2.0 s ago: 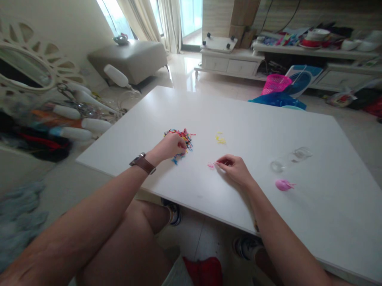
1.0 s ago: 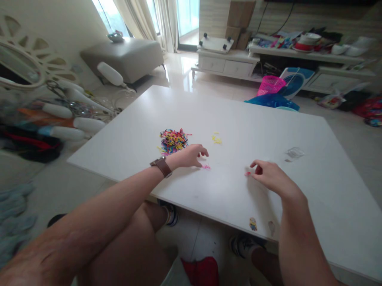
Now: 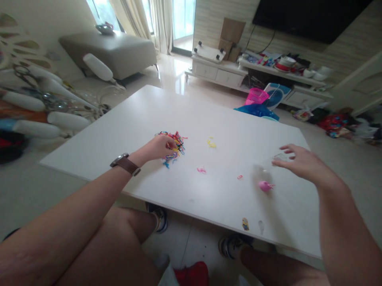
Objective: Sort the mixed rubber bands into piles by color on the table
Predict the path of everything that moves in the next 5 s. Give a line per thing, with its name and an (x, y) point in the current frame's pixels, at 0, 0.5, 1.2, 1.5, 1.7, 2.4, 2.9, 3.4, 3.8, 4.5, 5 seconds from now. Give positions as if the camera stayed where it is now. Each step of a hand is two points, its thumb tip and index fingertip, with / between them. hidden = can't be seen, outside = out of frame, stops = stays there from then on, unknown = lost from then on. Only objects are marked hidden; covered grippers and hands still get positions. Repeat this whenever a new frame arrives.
clear plastic jar: (275, 164) (293, 157) stops
pink plastic lid: (264, 186) (264, 186) (274, 184) (284, 183) (289, 186) stops
red rubber bands: hidden hidden hidden hidden hidden (175, 151) (177, 153) (210, 157) (246, 173) stops
left hand: (175, 153)/(175, 152) (169, 149)/(170, 149) (166, 148)/(165, 149) (170, 156)/(171, 156) (172, 157)/(172, 159) (173, 155)/(172, 156) (173, 154)/(172, 155) (174, 153)/(174, 155) (171, 156)/(171, 158) (171, 150)/(171, 153) (177, 151)/(177, 154)
right hand: (273, 160)/(279, 151) (292, 153)/(297, 147) (271, 187)/(268, 183) (276, 180)/(277, 176) (249, 170)/(247, 165) (190, 160)/(188, 159) (179, 154)/(178, 155) (211, 154)/(212, 154) (247, 170)/(247, 170) (236, 157)/(235, 160) (199, 170)/(198, 167)

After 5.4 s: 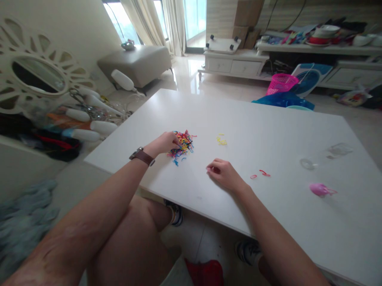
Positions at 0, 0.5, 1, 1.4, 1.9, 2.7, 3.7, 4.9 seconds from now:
left hand: (179, 148)/(178, 150) (183, 149)/(182, 151) (211, 154)/(215, 154) (210, 150)/(217, 149) (191, 142)/(195, 142) (182, 143)/(187, 143) (181, 144)/(184, 146) (185, 149)/(187, 151)
right hand: (209, 170)/(207, 171) (218, 164)/(216, 166) (229, 157)/(228, 159) (228, 155)/(227, 154) (219, 139)/(218, 141) (218, 157)/(216, 158) (216, 157)/(217, 155) (224, 152)/(222, 151)

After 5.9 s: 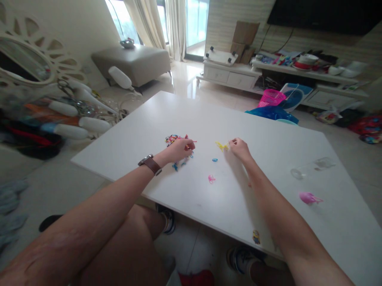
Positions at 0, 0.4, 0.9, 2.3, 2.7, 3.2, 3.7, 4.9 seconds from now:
small bunch of blue rubber bands: (175, 166) (175, 166) (175, 166) (175, 165) (184, 163) (209, 158) (213, 164) (213, 164)
left hand: (190, 152)/(193, 152) (184, 149)/(185, 149) (181, 149)/(182, 150) (175, 166)/(174, 166) (181, 163)/(184, 165) (203, 158)/(206, 159) (202, 150)/(205, 150) (178, 149)/(180, 147)
right hand: (229, 141)/(228, 143) (227, 135)/(225, 138) (226, 138)/(226, 137) (219, 144)/(218, 141) (223, 155)/(220, 153) (226, 158)/(224, 156) (212, 162)/(215, 153) (218, 161)/(216, 160)

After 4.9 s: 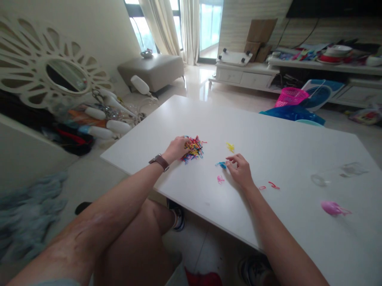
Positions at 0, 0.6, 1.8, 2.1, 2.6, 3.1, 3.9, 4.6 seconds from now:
handful of mixed rubber bands: hidden (180, 140) (181, 144) (186, 151) (197, 157) (202, 157) (206, 156) (206, 156)
black rubber bands: hidden hidden hidden hidden (200, 152) (213, 149) (264, 153) (275, 160)
left hand: (189, 149)/(191, 148) (185, 137)/(183, 137) (183, 140)/(187, 136) (193, 145)/(196, 143) (202, 156)/(203, 152) (206, 155)/(207, 153) (207, 151)/(211, 153) (207, 151)/(210, 152)
right hand: (228, 162)/(226, 160) (228, 161)/(227, 161) (228, 163)/(227, 162) (218, 154)/(217, 155) (200, 154)/(198, 154) (216, 147)/(216, 149) (262, 152)/(263, 155) (205, 158)/(202, 159)

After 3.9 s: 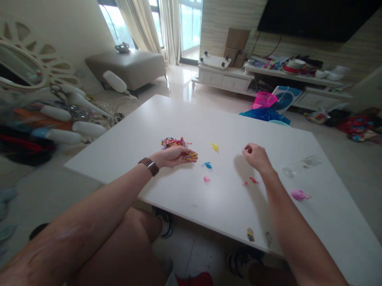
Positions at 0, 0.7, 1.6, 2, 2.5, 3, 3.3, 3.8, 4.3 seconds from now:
handful of mixed rubber bands: (192, 157) (191, 158) (191, 158) (198, 155) (213, 144) stops
black rubber bands: (245, 151) (254, 157) stops
left hand: (192, 152)/(196, 155) (192, 153)/(195, 153) (190, 154)/(194, 153) (196, 156)/(200, 152) (212, 145)/(215, 142) (208, 143)/(210, 143) (210, 146)/(210, 145) (209, 144)/(211, 144) (211, 141)/(210, 143)
right hand: (243, 150)/(244, 153) (190, 160)/(188, 161) (210, 163)/(209, 164) (217, 157)/(216, 158) (226, 158)/(225, 158) stops

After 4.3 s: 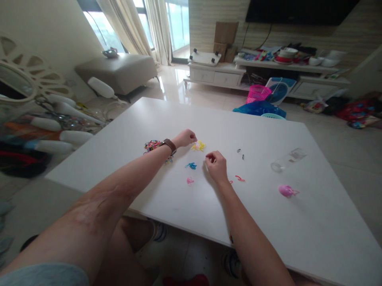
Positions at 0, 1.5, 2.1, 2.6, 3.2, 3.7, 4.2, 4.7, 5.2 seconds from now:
handful of mixed rubber bands: (196, 144) (196, 144) (192, 175) (194, 185) hidden hidden hidden hidden hidden
left hand: (196, 141)/(195, 143) (195, 142)/(197, 143) (191, 181)/(192, 185) (190, 188)/(193, 190) (193, 151)/(197, 144) (168, 143)/(171, 141) unknown

